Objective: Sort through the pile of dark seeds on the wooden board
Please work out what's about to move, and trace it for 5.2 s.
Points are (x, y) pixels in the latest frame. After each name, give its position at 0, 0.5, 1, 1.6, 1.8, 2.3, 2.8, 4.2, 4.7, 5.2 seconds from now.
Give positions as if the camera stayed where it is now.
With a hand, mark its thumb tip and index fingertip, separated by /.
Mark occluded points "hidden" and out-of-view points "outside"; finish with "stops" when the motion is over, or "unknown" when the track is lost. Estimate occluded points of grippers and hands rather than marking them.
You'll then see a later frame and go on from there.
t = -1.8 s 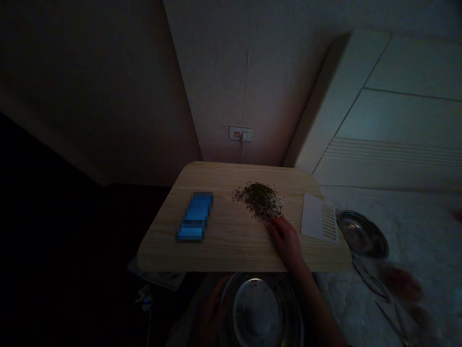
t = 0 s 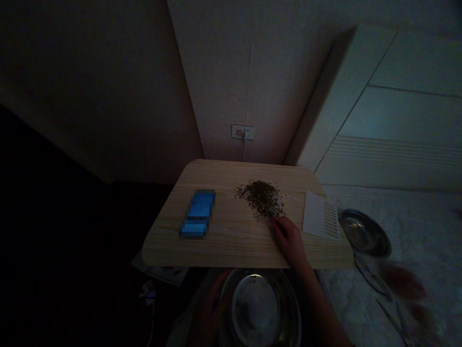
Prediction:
clear plastic protractor: (269, 221) (269, 221) (269, 221) (269, 222) (269, 221) (268, 223) (267, 225) (263, 248) (262, 254) (263, 255)
right hand: (275, 225)/(271, 221) (275, 225)/(271, 221) (275, 225)/(270, 222) (274, 226)/(270, 223) (275, 226)/(270, 223) (274, 226)/(270, 224) (273, 227)/(269, 225) (272, 252)/(267, 248) (272, 258)/(266, 255) (272, 260)/(266, 256)

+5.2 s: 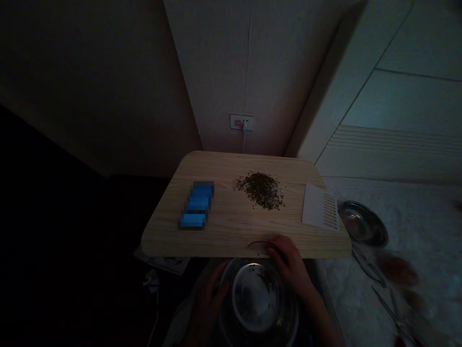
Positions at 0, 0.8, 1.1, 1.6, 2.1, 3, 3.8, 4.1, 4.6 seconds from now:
clear plastic protractor: (261, 246) (261, 250) (260, 250) (261, 251) (275, 227) stops
right hand: (270, 250)/(265, 247) (270, 253)/(265, 250) (271, 253)/(265, 251) (270, 254)/(265, 252) (285, 232)/(282, 223) (265, 289)/(259, 290) (261, 291)/(256, 291) (263, 288)/(257, 289) (277, 278)/(270, 281)

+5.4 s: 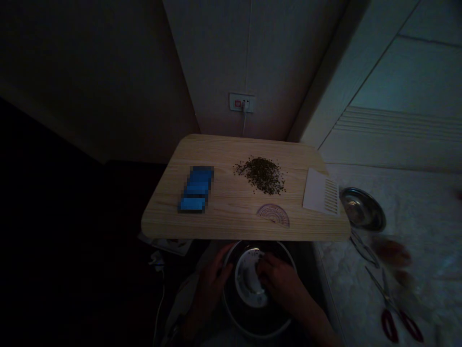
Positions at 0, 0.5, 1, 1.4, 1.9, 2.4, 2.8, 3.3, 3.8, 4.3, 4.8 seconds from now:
clear plastic protractor: (274, 214) (274, 214) (274, 214) (274, 214) (274, 214) (274, 214) (269, 212) (268, 206) (268, 191) stops
large stainless steel bowl: (258, 284) (259, 284) (257, 280) (257, 269) stops
right hand: (265, 275)/(260, 277) (263, 274)/(259, 277) (261, 272)/(259, 274) (288, 192)/(287, 193) (285, 188)/(283, 190) (283, 200)/(283, 196) (275, 220)/(278, 206) (275, 215)/(278, 204) (271, 197)/(269, 195) (269, 198)/(266, 197) (270, 200)/(267, 198)

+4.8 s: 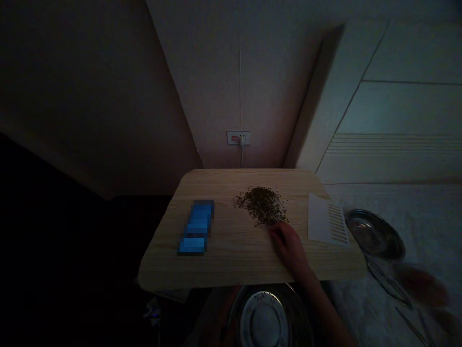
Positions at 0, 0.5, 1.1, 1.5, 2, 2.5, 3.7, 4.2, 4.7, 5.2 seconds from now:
clear plastic protractor: (269, 227) (268, 226) (267, 228) (267, 228) (268, 227) (267, 228) (265, 235) (266, 242) (266, 248) (268, 257)
left hand: (232, 313)/(237, 289) (230, 304)/(231, 281) (230, 302)/(232, 280) (230, 303)/(233, 281) stops
right hand: (274, 233)/(270, 232) (273, 232)/(269, 233) (273, 234)/(269, 235) (273, 235)/(268, 236) (273, 234)/(268, 233) (273, 235)/(268, 235) (271, 241)/(268, 243) (273, 247)/(270, 248) (274, 253)/(270, 254) (275, 264)/(272, 268)

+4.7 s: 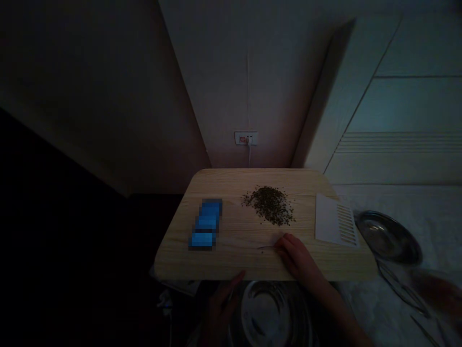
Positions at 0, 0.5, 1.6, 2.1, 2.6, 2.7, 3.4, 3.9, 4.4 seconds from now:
clear plastic protractor: (272, 245) (274, 254) (271, 270) (279, 248) (279, 244) stops
right hand: (280, 250)/(276, 251) (281, 261)/(278, 264) (282, 277)/(278, 281) (286, 256)/(283, 253) (284, 252)/(282, 250) stops

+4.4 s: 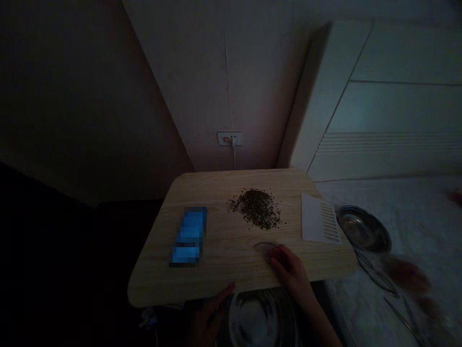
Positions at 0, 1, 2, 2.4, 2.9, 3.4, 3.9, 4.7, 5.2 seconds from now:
clear plastic protractor: (267, 251) (268, 250) (267, 250) (267, 250) (268, 249) (261, 238) (263, 230) (258, 229) (256, 234)
right hand: (272, 259)/(270, 257) (271, 259)/(271, 257) (271, 259)/(269, 258) (271, 260)/(269, 258) (271, 258)/(270, 257) (266, 247)/(263, 246) (269, 236)/(265, 234) (263, 235)/(260, 236) (262, 238)/(259, 240)

